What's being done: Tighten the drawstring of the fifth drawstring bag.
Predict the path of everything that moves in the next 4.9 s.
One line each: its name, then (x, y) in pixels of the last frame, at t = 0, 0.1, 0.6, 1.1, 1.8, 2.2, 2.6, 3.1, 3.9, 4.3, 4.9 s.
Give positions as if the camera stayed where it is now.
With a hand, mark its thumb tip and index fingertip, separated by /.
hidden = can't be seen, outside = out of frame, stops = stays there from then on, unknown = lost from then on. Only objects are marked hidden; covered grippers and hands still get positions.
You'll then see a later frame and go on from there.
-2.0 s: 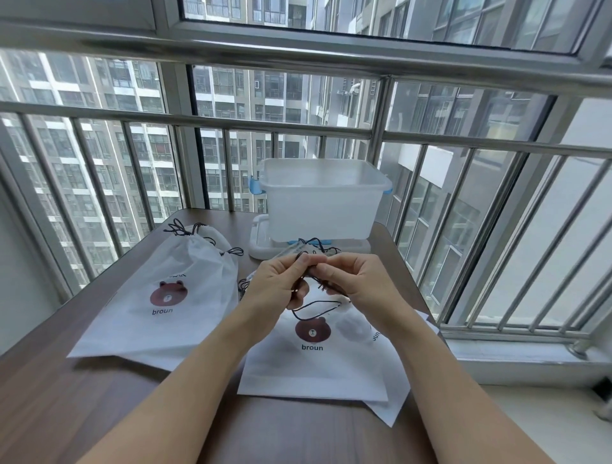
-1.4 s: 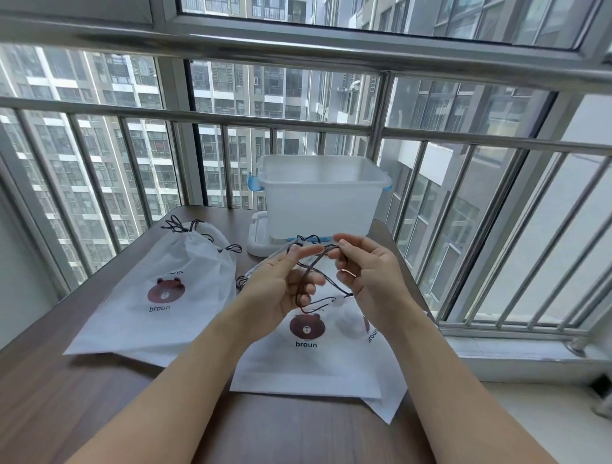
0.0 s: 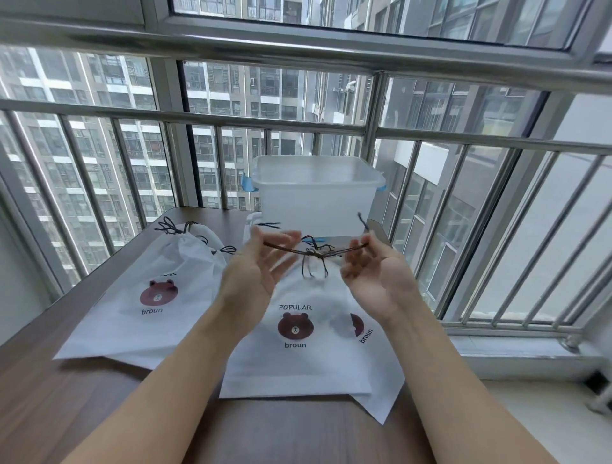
white bear-print drawstring bag: (295, 331) (295, 329) (280, 344) (305, 358) (308, 374) (313, 384) (316, 385) (313, 387) (319, 398) (324, 382) (321, 383)
left hand: (257, 224)/(287, 242) (222, 223)/(238, 240) (287, 265)/(277, 254) (309, 281)/(280, 295) (305, 264)/(317, 277) (310, 267)/(326, 280) (313, 266)/(328, 276) (312, 271)/(321, 260) (325, 296)/(326, 290) (300, 264)/(313, 276) (314, 268)/(320, 278)
right hand: (364, 234)/(363, 240) (385, 239)/(385, 245) (309, 279)/(325, 275) (325, 255)/(327, 274) (319, 262)/(339, 287) (315, 278)/(305, 264) (324, 254)/(322, 264) (330, 259)/(328, 266) (316, 277)/(308, 275) (314, 265)/(312, 266) (311, 276)/(313, 284)

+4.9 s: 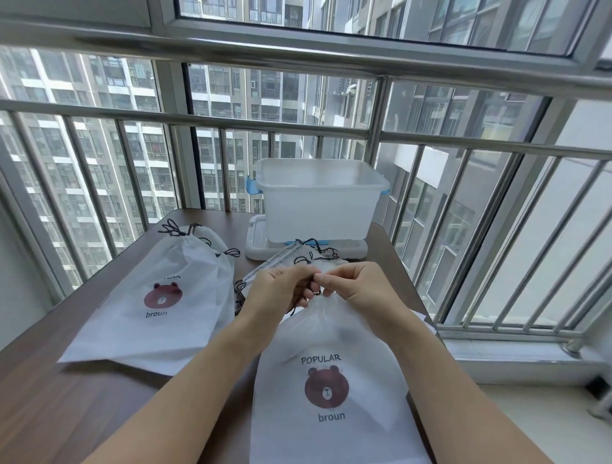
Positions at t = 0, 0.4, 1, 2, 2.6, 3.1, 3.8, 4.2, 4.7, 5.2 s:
white bear-print drawstring bag: (327, 387) (325, 386) (320, 383) (312, 388) (319, 387) (321, 386) (318, 386) (314, 387) (301, 383) (303, 391)
left hand: (320, 271)/(325, 281) (311, 269)/(316, 276) (309, 274)/(311, 274) (317, 282)/(322, 277) (320, 281)/(326, 280) (320, 283)/(323, 277) (314, 280)/(320, 275) (315, 281)/(322, 276) (320, 286)/(327, 279) (320, 285)/(325, 278)
right hand: (317, 279)/(318, 288) (317, 281)/(314, 285) (321, 281)/(319, 281) (314, 294)/(305, 294) (331, 295)/(325, 276) (337, 275)/(338, 281) (321, 288)/(318, 286) (316, 291)/(314, 285) (322, 291)/(334, 291) (324, 294)/(326, 296)

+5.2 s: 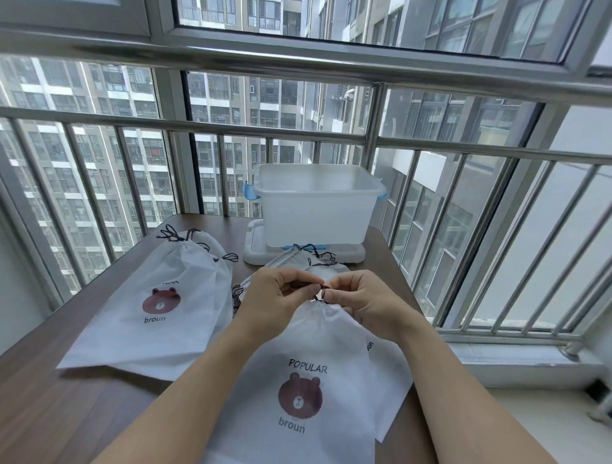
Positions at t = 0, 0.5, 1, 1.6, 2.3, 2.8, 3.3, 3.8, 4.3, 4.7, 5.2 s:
white bear-print drawstring bag: (300, 395) (302, 394) (307, 392) (309, 382) (307, 383) stops
right hand: (320, 298)/(323, 300) (324, 301)/(332, 301) (335, 264)/(324, 286) (326, 288)/(315, 270) (325, 292)/(321, 288) (325, 281)/(319, 290) (321, 285)/(320, 283) (328, 282)/(325, 277) (327, 282)/(318, 279) (326, 278)/(319, 280) (326, 291)/(327, 275)

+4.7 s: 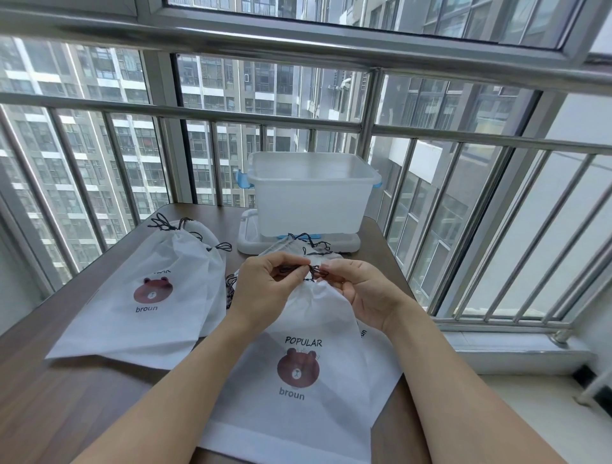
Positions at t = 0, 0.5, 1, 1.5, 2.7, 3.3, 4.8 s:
right hand: (320, 266)/(314, 269) (320, 279)/(322, 264) (320, 278)/(308, 270) (311, 283)/(311, 283) (316, 279)/(312, 276) (323, 251)/(325, 276) (313, 280)/(305, 274)

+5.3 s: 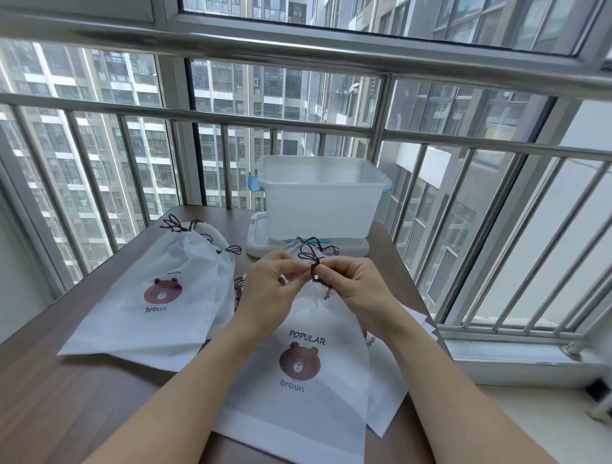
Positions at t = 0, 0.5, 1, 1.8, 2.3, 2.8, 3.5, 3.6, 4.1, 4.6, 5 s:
white bear-print drawstring bag: (299, 364) (300, 367) (321, 364) (290, 359) (284, 361) (307, 360) (311, 370) (312, 372) (307, 380) (302, 383) (297, 384)
left hand: (313, 271)/(319, 265) (317, 277)/(321, 271) (316, 267)/(328, 273) (317, 268)/(316, 255) (311, 274)/(319, 262) (311, 267)/(317, 275) (315, 269)/(319, 280) (317, 271)/(321, 278) (323, 285)/(324, 292) (323, 288)/(325, 288) (324, 291)/(334, 276)
right hand: (317, 268)/(309, 270) (317, 271)/(311, 271) (318, 266)/(313, 268) (322, 267)/(315, 268) (318, 273)/(312, 273) (321, 270)/(317, 265) (322, 271)/(314, 269) (323, 272)/(315, 275) (331, 285)/(323, 292) (332, 286)/(322, 290) (328, 290)/(319, 292)

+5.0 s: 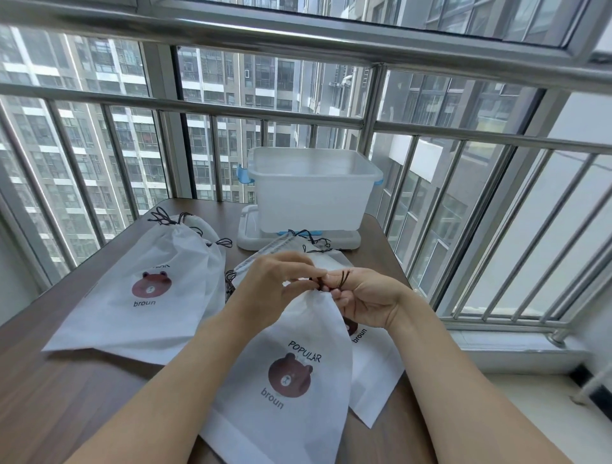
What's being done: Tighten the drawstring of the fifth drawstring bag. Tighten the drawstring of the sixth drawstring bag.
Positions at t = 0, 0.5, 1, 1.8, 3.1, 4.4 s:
white bear-print drawstring bag: (289, 375) (287, 369) (285, 366) (329, 339) (188, 304) (188, 319)
white bear-print drawstring bag: (361, 336) (361, 336) (361, 336) hidden (337, 315) (312, 328)
left hand: (315, 282)/(325, 268) (313, 274)/(315, 269) (310, 265)/(312, 267) (273, 245)/(282, 249) (174, 272)/(164, 243) (243, 221)/(276, 229)
right hand: (319, 282)/(310, 283) (319, 279)/(310, 280) (316, 276)/(311, 278) (333, 259)/(329, 255) (321, 272)/(325, 262) (363, 236)/(364, 226)

